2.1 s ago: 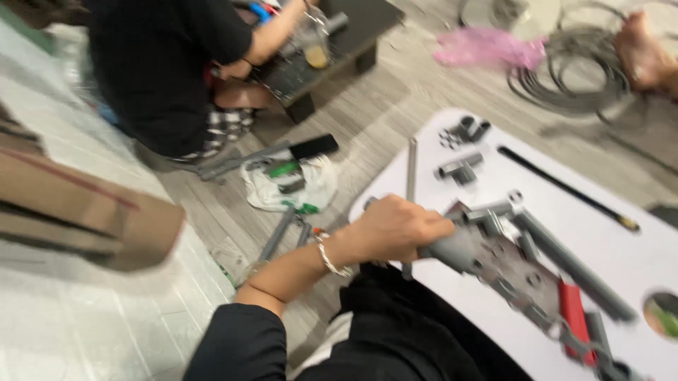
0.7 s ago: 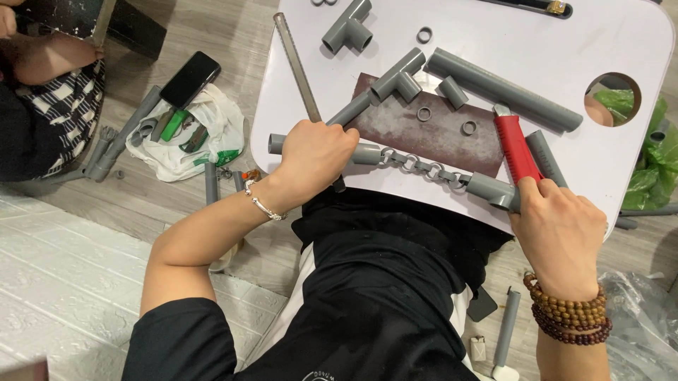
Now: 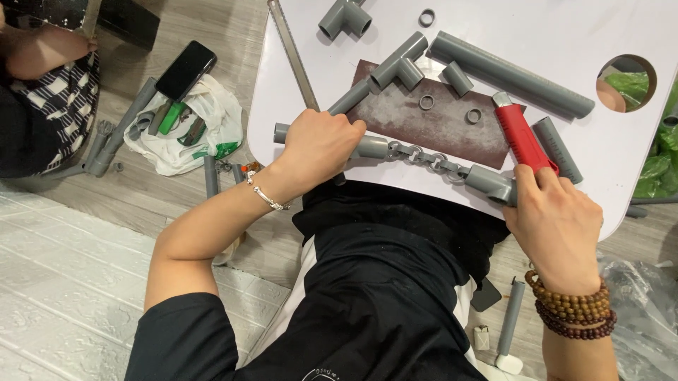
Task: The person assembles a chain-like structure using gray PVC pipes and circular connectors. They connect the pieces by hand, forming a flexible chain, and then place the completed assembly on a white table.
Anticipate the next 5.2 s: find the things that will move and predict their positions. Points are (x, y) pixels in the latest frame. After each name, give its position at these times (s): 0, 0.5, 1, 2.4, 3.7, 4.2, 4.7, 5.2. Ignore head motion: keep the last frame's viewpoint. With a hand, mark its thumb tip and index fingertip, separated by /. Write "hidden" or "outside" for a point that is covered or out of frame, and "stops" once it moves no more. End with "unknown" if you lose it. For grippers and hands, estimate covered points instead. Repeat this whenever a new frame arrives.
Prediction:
left hand: (332, 143)/(340, 144) (367, 161)/(364, 133) (364, 157)/(374, 125) (373, 159)/(388, 127) (375, 169)/(386, 130) (399, 165)/(401, 142) (405, 169)/(411, 149) (400, 161)/(412, 148)
right hand: (521, 205)/(529, 190) (516, 212)/(515, 175) (515, 213)/(510, 174) (504, 206)/(504, 167) (508, 212)/(508, 166) (478, 178)/(480, 164) (445, 179)/(455, 157) (445, 173)/(445, 157)

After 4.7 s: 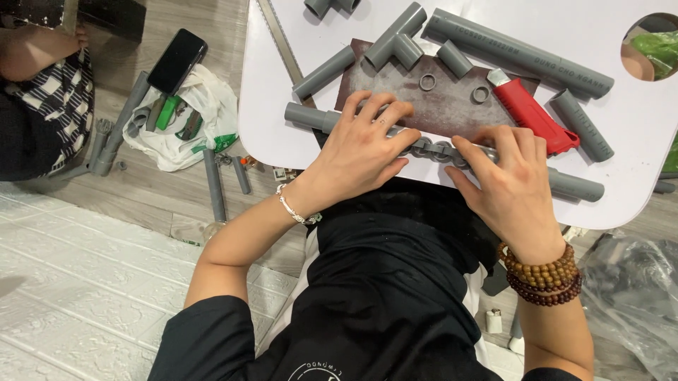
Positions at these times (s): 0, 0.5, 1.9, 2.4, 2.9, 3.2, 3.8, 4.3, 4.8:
left hand: (405, 155)/(410, 133) (399, 146)/(411, 132) (355, 142)/(367, 116) (356, 143)/(368, 116) (352, 144)/(361, 114) (354, 143)/(362, 116) (355, 146)/(365, 121) (362, 146)/(369, 121) (378, 149)/(388, 125)
right hand: (449, 164)/(458, 140) (449, 158)/(447, 141) (507, 182)/(515, 154) (506, 180)/(513, 151) (509, 183)/(521, 151) (509, 183)/(519, 152) (511, 187)/(518, 150) (507, 184)/(514, 152) (483, 181)/(485, 147)

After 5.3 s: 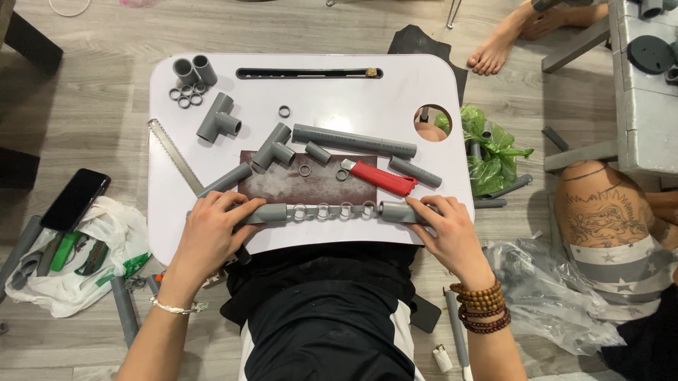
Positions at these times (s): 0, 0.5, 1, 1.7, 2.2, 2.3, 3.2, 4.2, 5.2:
gray PVC nunchaku with ring chain: (333, 212) (330, 206) (327, 208) (329, 220) (331, 219) (332, 220) (339, 216) (327, 224) (330, 226)
left hand: (260, 225)/(261, 205) (280, 225)/(280, 205) (283, 226)/(282, 206) (290, 232)/(294, 209) (290, 232)/(293, 210) (290, 233)/(293, 211) (297, 233)/(296, 211) (297, 245)/(304, 225) (289, 244)/(296, 223)
right hand: (409, 225)/(405, 200) (391, 229)/(384, 203) (381, 231)/(374, 205) (373, 232)/(368, 206) (373, 233)/(366, 208) (375, 234)/(368, 208) (390, 230)/(384, 203) (374, 236)/(364, 209) (376, 238)/(366, 213)

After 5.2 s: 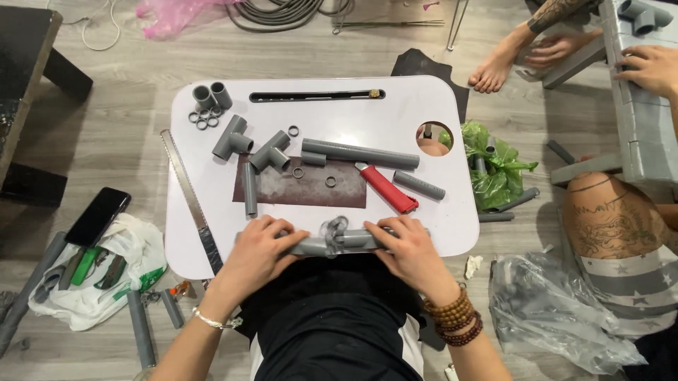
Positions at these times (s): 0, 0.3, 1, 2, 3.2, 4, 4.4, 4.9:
left hand: (296, 256)/(302, 236) (291, 251)/(293, 231) (297, 255)/(305, 233) (292, 247)/(301, 233) (305, 244)/(320, 224) (311, 239)/(325, 224) (316, 234)/(327, 229) (311, 221)/(330, 215)
right hand: (380, 250)/(369, 226) (385, 251)/(374, 227) (375, 253)/(361, 228) (379, 241)/(362, 221) (363, 239)/(348, 200) (346, 236)/(333, 214) (350, 245)/(328, 219) (359, 241)/(329, 218)

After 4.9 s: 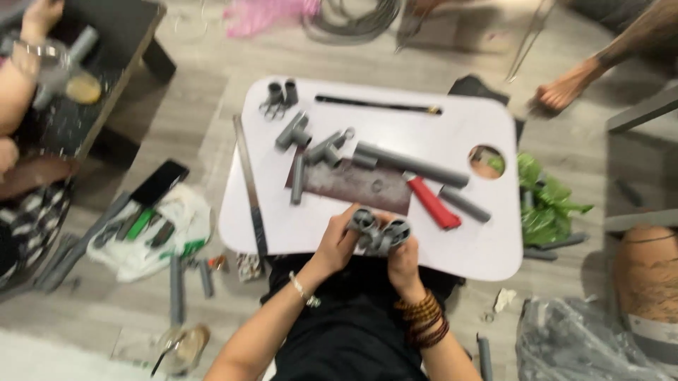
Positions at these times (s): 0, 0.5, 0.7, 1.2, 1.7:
gray PVC nunchaku with ring chain: (378, 235) (385, 222) stops
left hand: (360, 217)/(376, 215) (345, 212)/(363, 230) (346, 211)/(361, 223) (342, 213)/(361, 227) (332, 215)/(359, 225)
right hand: (403, 243)/(375, 217) (428, 235)/(392, 213) (417, 233)/(388, 222) (428, 232)/(396, 220) (433, 237)/(403, 217)

